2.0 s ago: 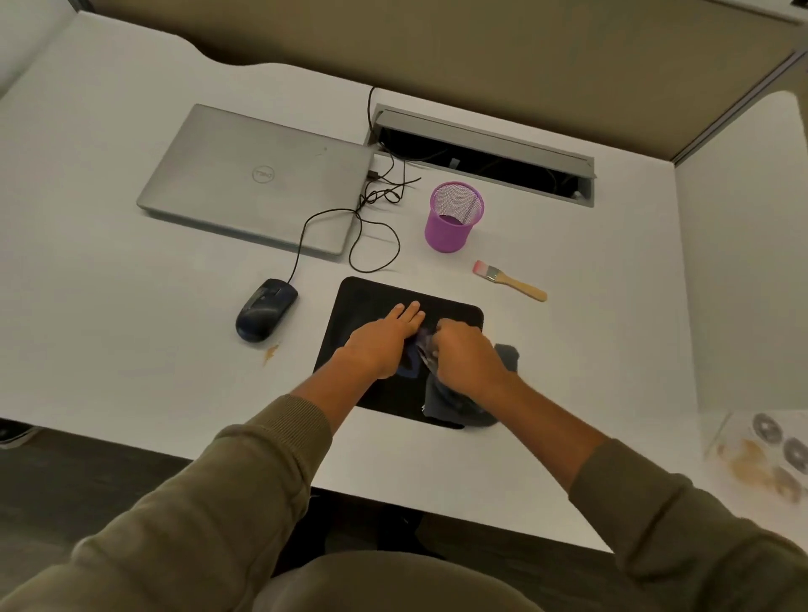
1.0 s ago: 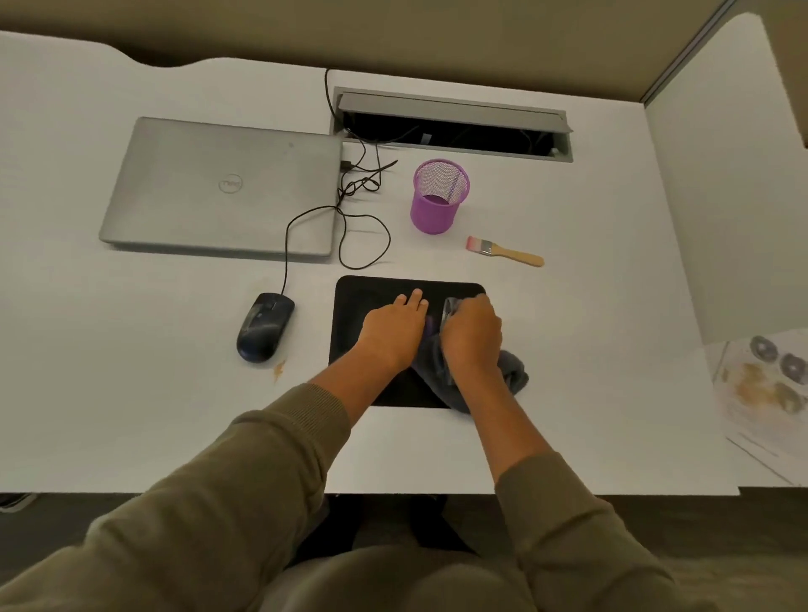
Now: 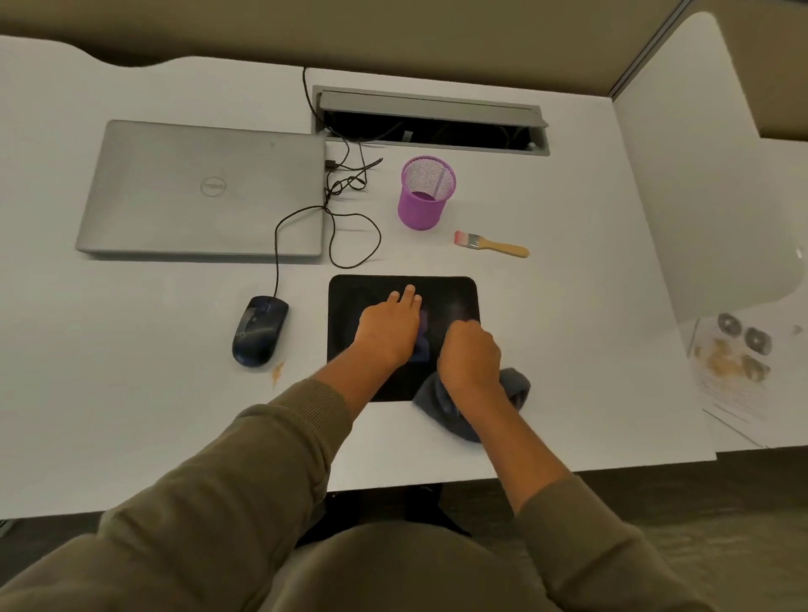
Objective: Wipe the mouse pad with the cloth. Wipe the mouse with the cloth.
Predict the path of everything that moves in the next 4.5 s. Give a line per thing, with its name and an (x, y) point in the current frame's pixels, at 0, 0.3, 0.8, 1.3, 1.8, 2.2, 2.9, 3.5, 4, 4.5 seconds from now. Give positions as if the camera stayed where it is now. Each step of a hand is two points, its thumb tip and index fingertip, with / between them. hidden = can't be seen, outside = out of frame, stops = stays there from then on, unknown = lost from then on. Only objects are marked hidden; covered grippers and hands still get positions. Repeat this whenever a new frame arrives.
dark grey cloth: (467, 397) (463, 379) (529, 318) (494, 352) (484, 353) (470, 350) (492, 359) (522, 318) (442, 315) (362, 326)
left hand: (401, 343)/(416, 287) (405, 342)/(416, 287) (401, 338)/(415, 285) (401, 340)/(417, 285) (396, 343)/(416, 284) (394, 352)/(409, 286) (393, 352)/(409, 288) (396, 347)/(409, 288) (343, 343)/(331, 358) (267, 356)/(209, 352)
right hand: (450, 343)/(455, 341) (450, 328)/(455, 326) (520, 263)/(516, 268) (457, 315)/(458, 314) (448, 313)/(448, 315) (423, 323)/(421, 323) (446, 347)/(448, 348) (491, 282)/(484, 285) (421, 251)/(423, 268) (328, 288)/(336, 281)

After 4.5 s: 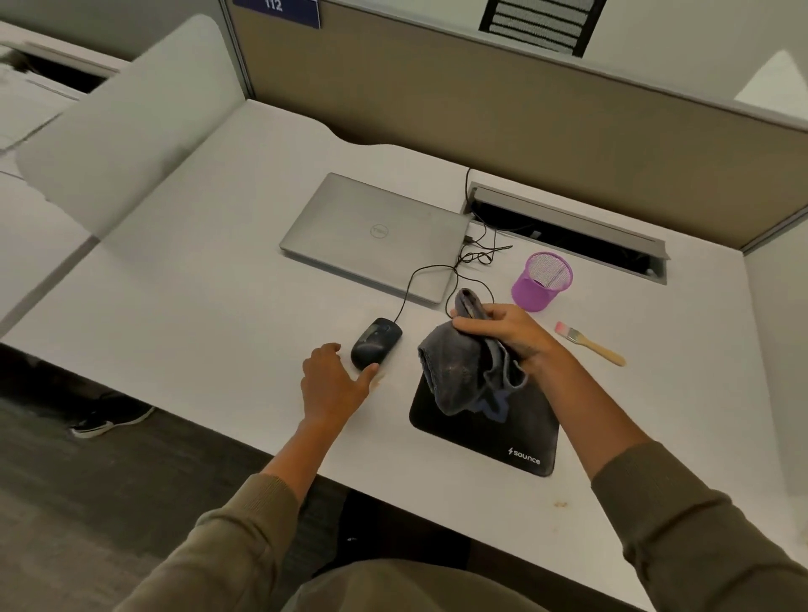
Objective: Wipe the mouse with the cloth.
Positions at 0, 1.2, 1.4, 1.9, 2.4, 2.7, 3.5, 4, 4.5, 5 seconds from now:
dark grey cloth: (467, 363) (438, 280) (412, 291) (422, 275) (451, 258) (460, 263) (470, 261) (450, 266) (447, 259) (503, 253)
black wired mouse: (376, 343) (384, 332) (388, 322) (407, 295) (436, 274) (445, 277) (438, 281) (434, 307) (438, 305) (429, 294)
left hand: (378, 364)/(337, 345) (391, 357)/(372, 327) (400, 345)/(385, 311) (407, 316)/(403, 275) (434, 289)/(430, 244) (445, 292)/(442, 244) (452, 275)/(445, 247) (432, 273)/(447, 269) (441, 283)/(456, 284) (412, 280)/(428, 272)
right hand: (454, 323)/(456, 322) (451, 269)/(444, 280) (411, 283)/(405, 291) (427, 270)/(405, 273) (468, 256)/(443, 255) (479, 259)/(454, 257) (474, 260)/(468, 247) (451, 289)/(448, 262) (450, 252)/(448, 238) (529, 238)/(517, 242)

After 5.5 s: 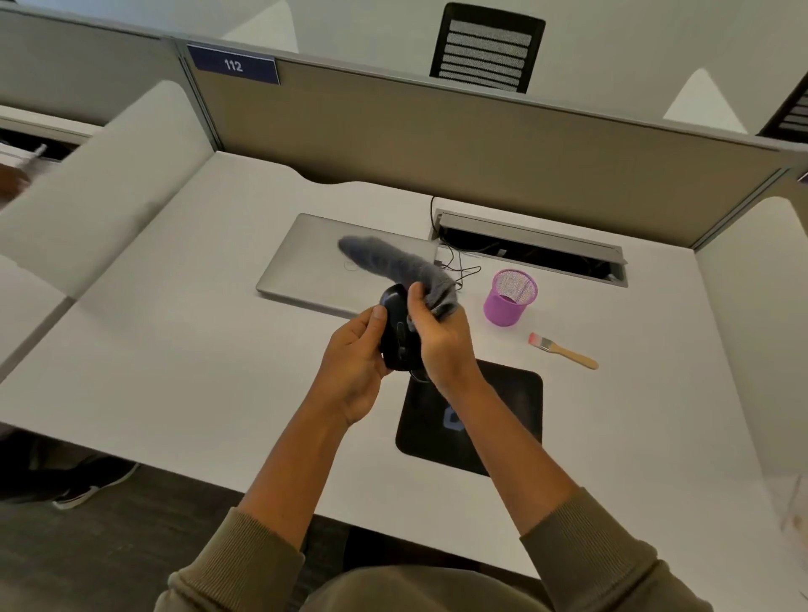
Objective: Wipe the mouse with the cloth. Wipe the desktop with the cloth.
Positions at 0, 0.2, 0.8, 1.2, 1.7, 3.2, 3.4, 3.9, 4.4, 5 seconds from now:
dark grey cloth: (412, 273) (405, 298) (392, 321) (460, 329) (459, 313) (442, 374) (431, 395) (376, 388) (363, 426) (402, 488)
black wired mouse: (399, 328) (392, 340) (369, 321) (355, 310) (371, 309) (329, 310) (327, 332) (309, 310) (308, 304) (316, 349)
left hand: (377, 310)/(401, 306) (376, 308)/(397, 306) (352, 309)/(367, 313) (333, 306)/(343, 308) (350, 303)/(365, 298) (330, 315)/(317, 295) (333, 340)/(319, 320) (316, 323)/(297, 306) (311, 315)/(296, 297) (322, 363)/(305, 341)
right hand: (410, 288)/(404, 268) (393, 313)/(403, 271) (409, 366)/(395, 324) (484, 303)/(473, 314) (491, 265)/(470, 264) (432, 351)/(437, 329) (420, 372)/(421, 359) (377, 378)/(368, 362) (363, 421)/(353, 402) (401, 496)/(380, 486)

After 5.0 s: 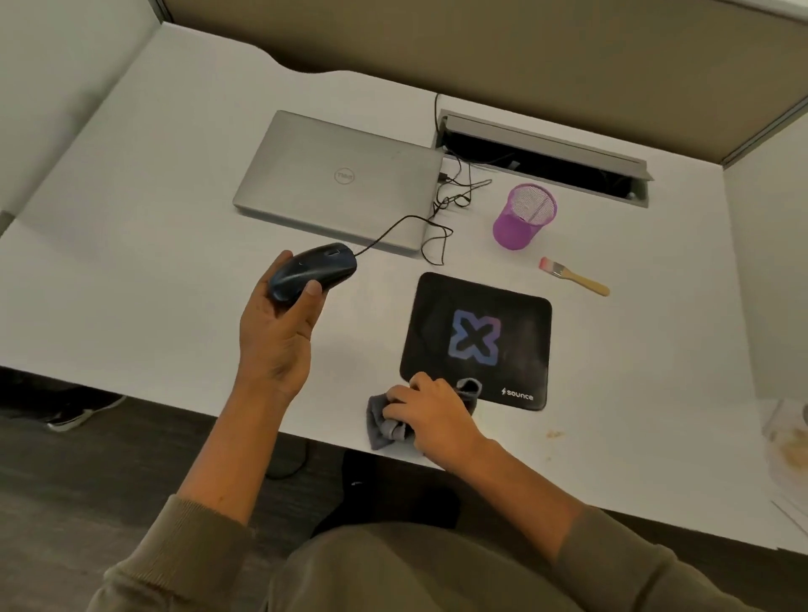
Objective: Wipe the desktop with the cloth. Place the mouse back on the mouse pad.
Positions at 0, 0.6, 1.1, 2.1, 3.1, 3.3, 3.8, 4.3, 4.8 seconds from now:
dark grey cloth: (407, 415) (588, 432) (707, 443) (599, 379) (688, 392) (649, 358) (645, 351) (665, 352) (665, 352)
black wired mouse: (312, 274) (412, 357) (468, 378) (459, 335) (457, 293) (459, 296) (469, 307) (480, 308) (486, 318)
left hand: (319, 290)/(297, 264) (408, 376)/(381, 336) (461, 398)/(431, 354) (458, 357)/(422, 307) (465, 320)/(429, 272) (466, 321)/(435, 279) (455, 319)/(452, 289) (481, 332)/(469, 289) (491, 347)/(472, 302)
right hand: (406, 423)/(384, 414) (579, 443)/(561, 442) (705, 450)/(688, 456) (591, 369)/(579, 342) (696, 379)/(692, 351) (660, 348)/(657, 322) (602, 342)/(653, 319) (515, 315)/(519, 305) (489, 327)/(503, 308)

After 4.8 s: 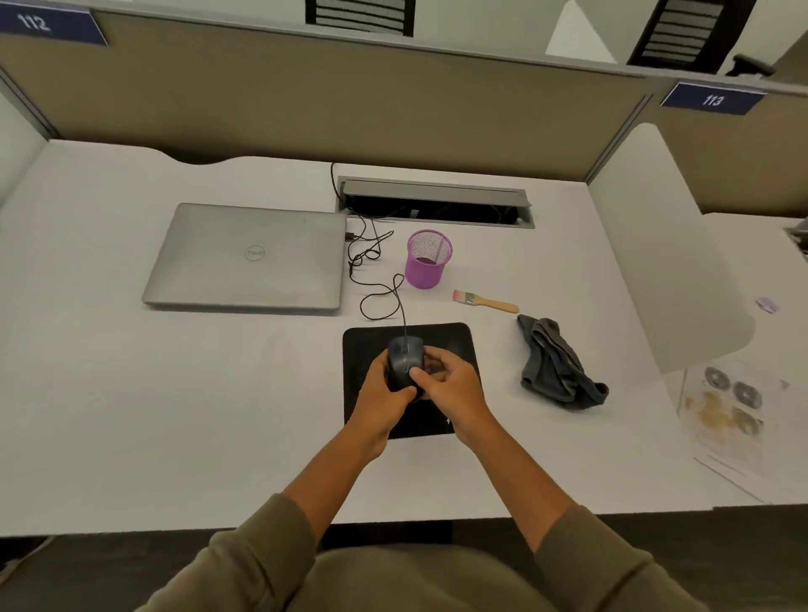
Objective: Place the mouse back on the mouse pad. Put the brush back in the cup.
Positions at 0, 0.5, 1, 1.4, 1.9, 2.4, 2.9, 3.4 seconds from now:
small wooden brush with pink bristles: (485, 302) (485, 302) (485, 302) (485, 302) (483, 302) (480, 305) (476, 217) (433, 245)
left hand: (416, 387)/(393, 348) (420, 397)/(403, 362) (417, 384)/(392, 356) (446, 351)/(417, 310) (461, 361)/(434, 317) (459, 358)/(431, 314) (453, 344)/(425, 298) (431, 344)/(402, 298)
right hand: (412, 368)/(422, 347) (416, 374)/(419, 355) (421, 366)/(426, 351) (452, 322)/(456, 303) (478, 309)/(473, 292) (476, 309)/(473, 290) (481, 206)/(483, 201) (444, 232)/(438, 230)

